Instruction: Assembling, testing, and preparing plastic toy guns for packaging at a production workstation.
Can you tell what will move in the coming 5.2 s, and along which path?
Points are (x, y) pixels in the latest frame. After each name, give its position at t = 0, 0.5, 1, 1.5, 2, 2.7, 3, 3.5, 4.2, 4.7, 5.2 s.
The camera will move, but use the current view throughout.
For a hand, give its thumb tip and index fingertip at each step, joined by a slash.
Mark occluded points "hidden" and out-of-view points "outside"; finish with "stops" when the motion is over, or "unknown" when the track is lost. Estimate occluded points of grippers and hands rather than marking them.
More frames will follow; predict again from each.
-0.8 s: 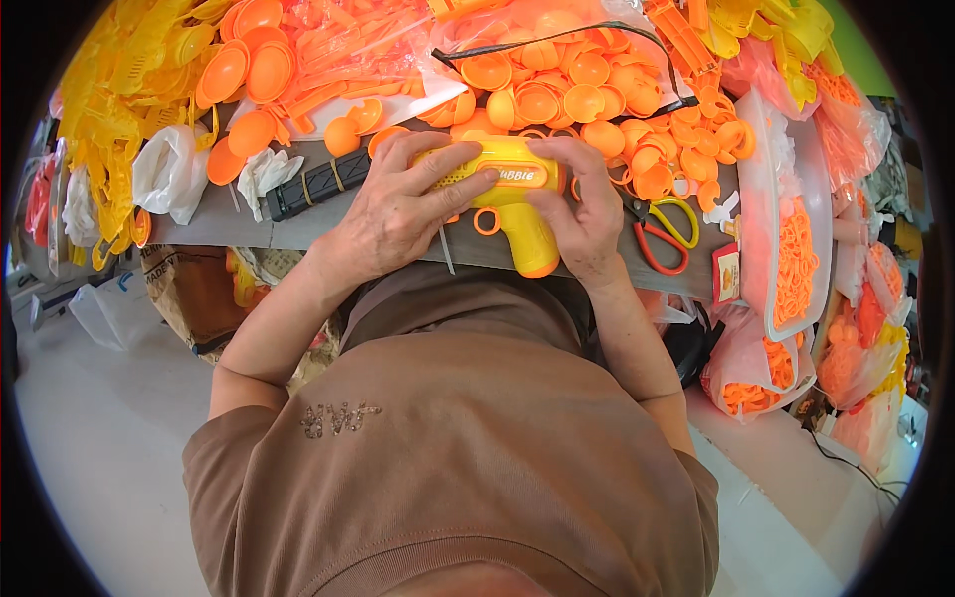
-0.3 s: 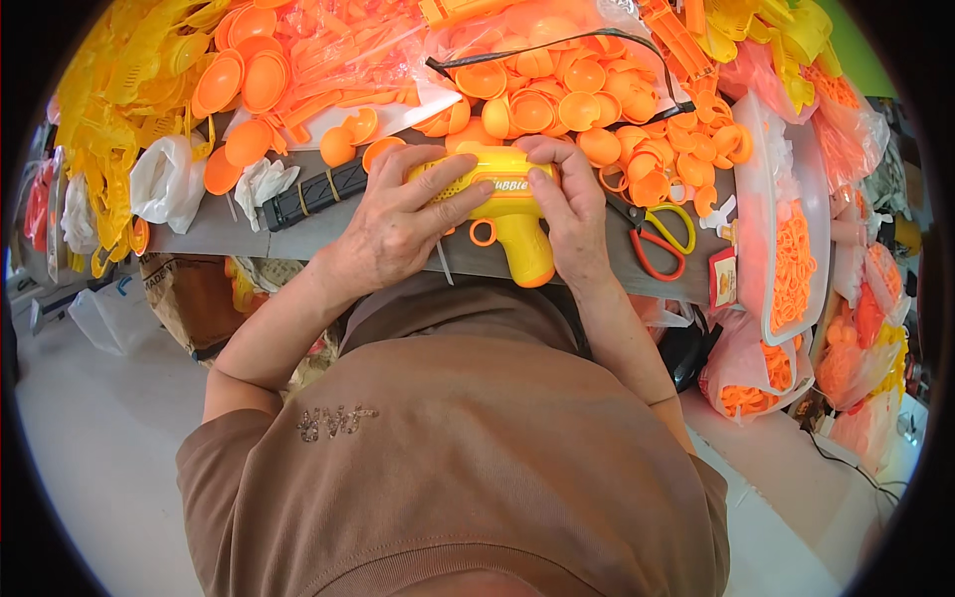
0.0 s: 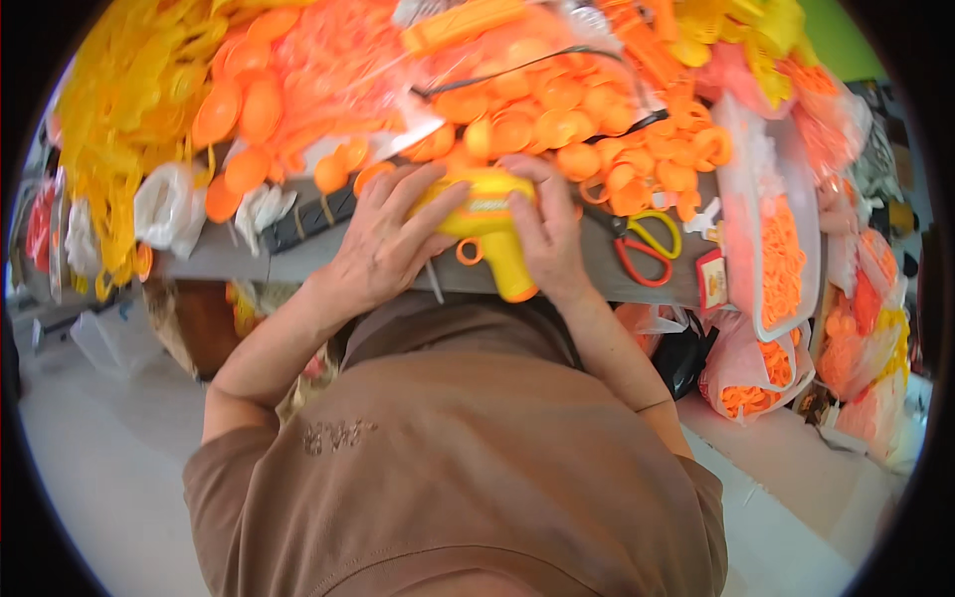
yellow and orange toy bubble gun: (480, 212) (476, 213) (486, 204) (473, 263) (346, 330) hidden hidden hidden hidden hidden hidden
small red box: (712, 279) (712, 279) (712, 279) (712, 279) (712, 279) (712, 279) (712, 279) (728, 261) (734, 236) (826, 335) hidden
left hand: (442, 240)/(466, 193) (439, 241)/(450, 171) (447, 234)/(450, 163) (460, 329)/(456, 214) (361, 377)/(355, 289) (214, 339)/(212, 331) (185, 276)/(176, 267) (240, 261)/(229, 247) (288, 246)/(285, 235) (290, 231)/(286, 213) (287, 214)/(284, 202)
right hand: (512, 197)/(510, 173) (863, 220)/(871, 210) (604, 224)/(613, 151) (499, 279)/(506, 198) (367, 340)/(343, 274) (615, 291)/(618, 271) (694, 304)/(725, 292) (718, 278)/(736, 268) (729, 264)/(745, 252) (827, 345)/(825, 345) (802, 306)/(797, 295)

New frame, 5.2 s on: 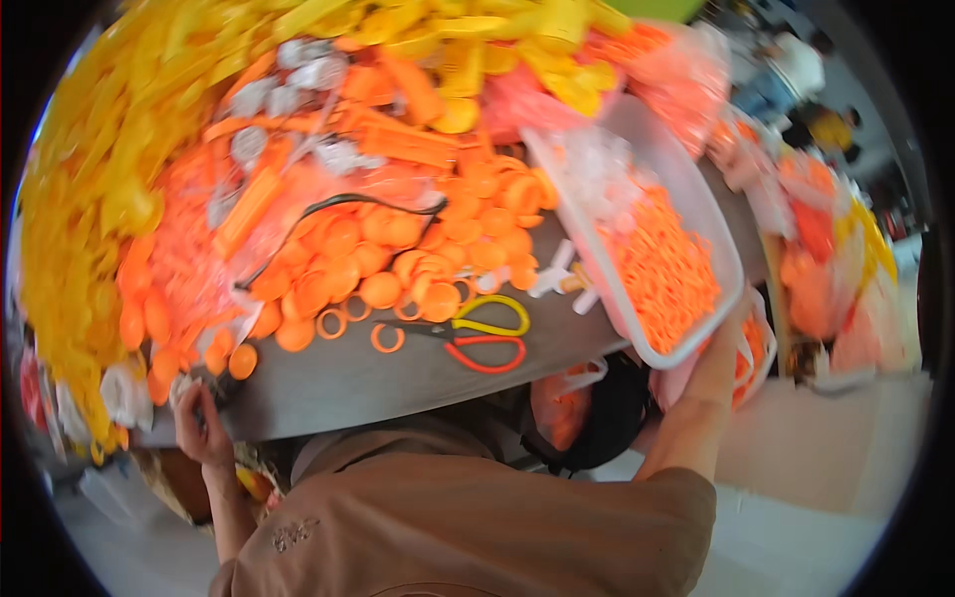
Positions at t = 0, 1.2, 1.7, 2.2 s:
yellow plastic gun shell half: hidden (146, 167) (150, 164) (113, 231)
left hand: (202, 394)/(196, 386) (132, 172)/(114, 155) (132, 155)/(116, 155) (105, 257)/(86, 226)
right hand: (743, 278)/(734, 270) (385, 387)/(367, 370) (394, 400)/(387, 388) (401, 367)/(390, 347)

